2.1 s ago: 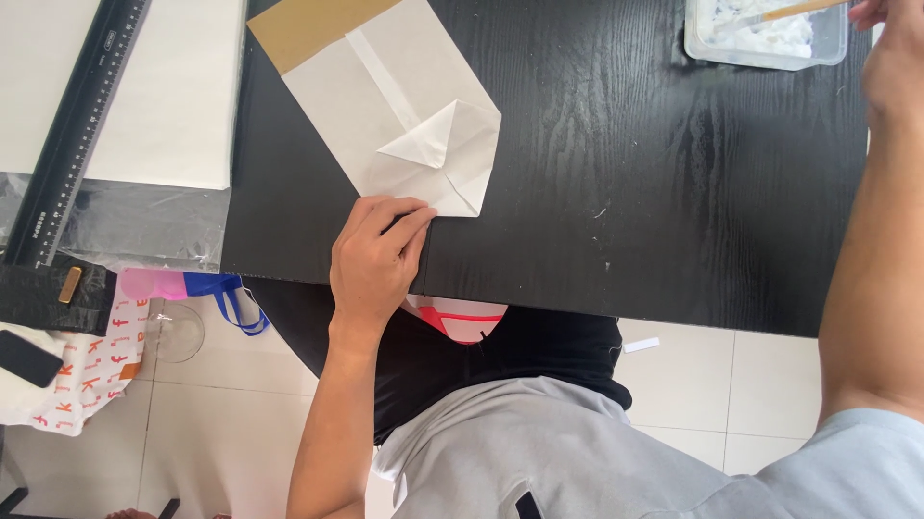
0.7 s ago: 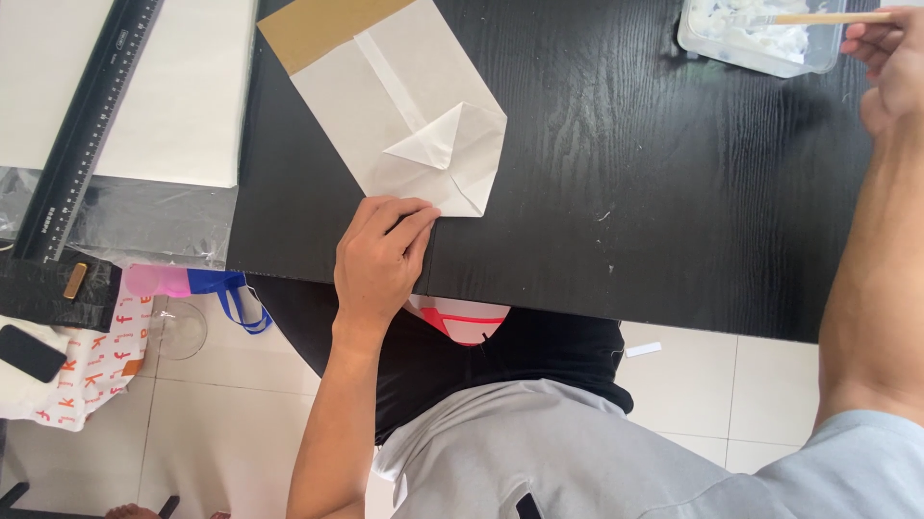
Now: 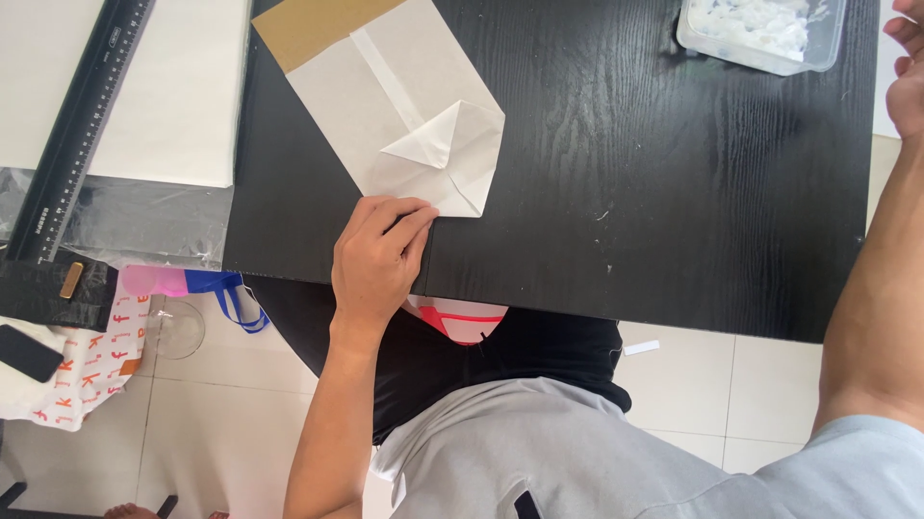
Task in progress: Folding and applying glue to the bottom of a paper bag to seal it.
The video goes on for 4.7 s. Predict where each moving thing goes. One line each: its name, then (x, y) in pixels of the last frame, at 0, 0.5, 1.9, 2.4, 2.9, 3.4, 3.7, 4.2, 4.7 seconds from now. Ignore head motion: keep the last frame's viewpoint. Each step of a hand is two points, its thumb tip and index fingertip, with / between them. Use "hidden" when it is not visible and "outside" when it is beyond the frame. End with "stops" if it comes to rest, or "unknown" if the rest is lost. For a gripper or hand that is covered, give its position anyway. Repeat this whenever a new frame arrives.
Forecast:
white paper bag with brown top band: (383, 95) (378, 94) (382, 114) (382, 115) (383, 117) stops
wooden-handled glue brush: (820, 11) (815, 0) (646, 133) (648, 130) (650, 129) (653, 128) (654, 129) (651, 127) (617, 136)
left hand: (422, 211)/(431, 212) (420, 215)/(429, 213) (417, 215)/(421, 216) (418, 215)/(420, 218) (416, 215)/(421, 218) (417, 215)/(419, 218) (417, 216)/(419, 217) (414, 216)/(418, 216) (412, 217)/(410, 215)
right hand: (923, 67)/(895, 4) (887, 7)/(875, 9) (628, 131)/(624, 141) (630, 126)/(626, 138) (627, 129)/(625, 138) (630, 130)/(627, 137) (630, 130)/(626, 138) (637, 123)/(632, 131) (584, 144)/(582, 147)

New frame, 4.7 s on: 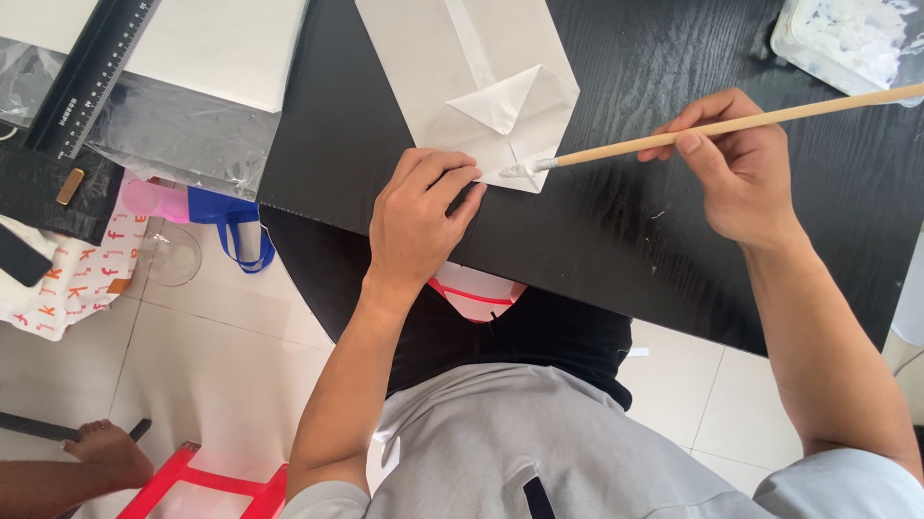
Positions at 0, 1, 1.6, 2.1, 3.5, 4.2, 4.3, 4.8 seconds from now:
wooden-handled glue brush: (718, 128) (721, 130) (705, 111) (733, 108) (724, 119) (732, 127) stops
right hand: (679, 131)/(674, 134) (679, 133)/(677, 134) (674, 110)/(669, 124) (729, 95)/(715, 111) (716, 109)/(704, 124) (712, 120)/(703, 136) (717, 118)/(705, 133) (705, 121)/(698, 138)

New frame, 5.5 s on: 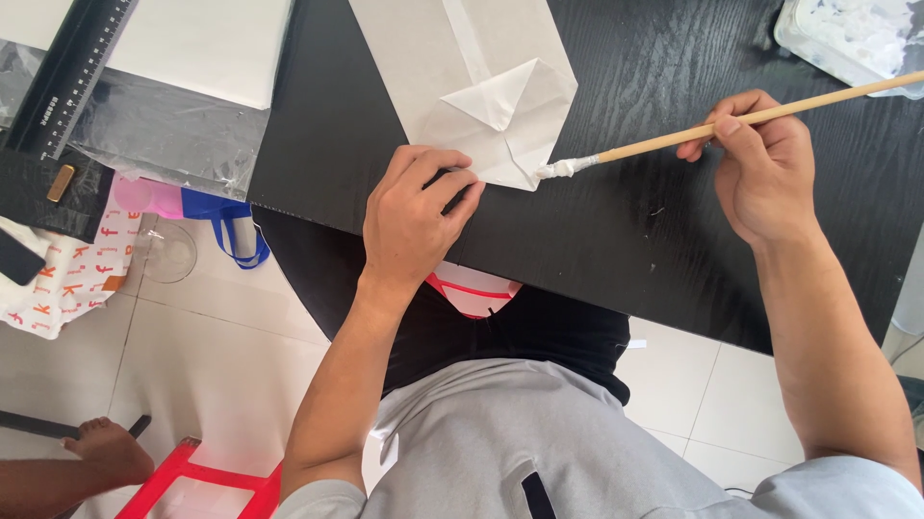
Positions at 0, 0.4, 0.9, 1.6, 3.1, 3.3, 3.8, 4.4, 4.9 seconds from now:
wooden-handled glue brush: (736, 123) (734, 122) (735, 124) (741, 131) (751, 120) (740, 122) (710, 123) (708, 127) (723, 110)
right hand: (718, 115)/(707, 131) (722, 114)/(710, 131) (711, 116)/(702, 134) (726, 121)/(714, 135) (751, 108)/(740, 120) (720, 116)/(714, 126) (670, 120)/(667, 129) (660, 126)/(657, 135) (706, 102)/(695, 117)

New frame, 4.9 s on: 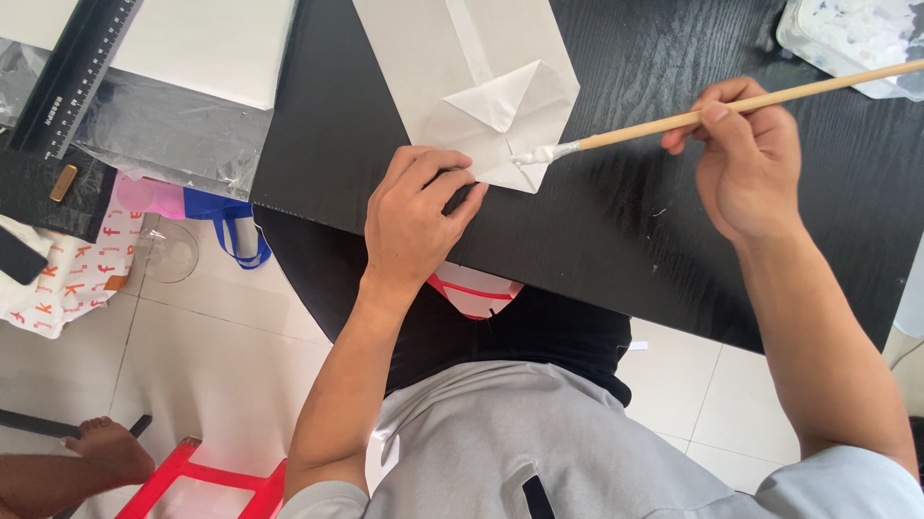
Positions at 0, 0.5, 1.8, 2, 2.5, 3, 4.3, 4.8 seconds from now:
white paper bag with brown top band: (469, 68) (470, 66) (466, 29) (466, 20) (467, 20) (465, 30) (459, 45) (458, 44)
wooden-handled glue brush: (725, 110) (768, 131) outside outside outside stops
left hand: (477, 174)/(466, 182) (476, 174)/(467, 182) (478, 166)/(471, 176) (478, 166)/(466, 173) (475, 165)/(465, 173) (475, 161)/(462, 170) (461, 159)/(476, 149) (486, 139)/(458, 69)
right hand: (708, 102)/(696, 117) (730, 125)/(724, 136) outside outside (849, 147)/(848, 154) (568, 198)/(560, 182) (542, 156)/(539, 79) (516, 142)/(518, 40)

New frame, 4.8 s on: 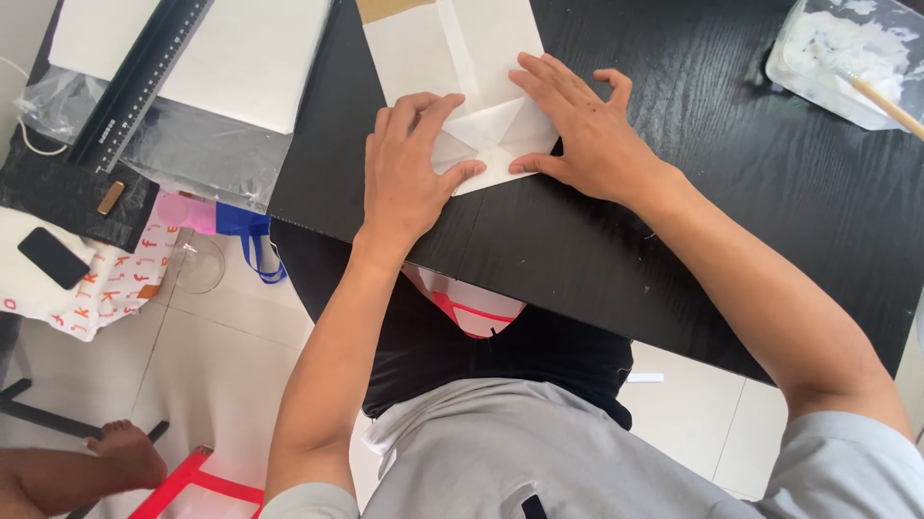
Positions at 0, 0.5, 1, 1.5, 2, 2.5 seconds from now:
white paper bag with brown top band: (459, 79) (456, 68) (466, 76) (453, 91) (491, 210) (485, 217)
left hand: (483, 163)/(458, 101) (485, 175)/(464, 114) (475, 173)/(475, 149) (502, 281)/(496, 192) (471, 319)/(494, 324) (438, 298)/(470, 319)
right hand: (512, 166)/(513, 76) (489, 139)/(496, 111) (500, 148)/(501, 143) (505, 276)/(506, 174) (555, 320)/(541, 318) (575, 284)/(591, 318)

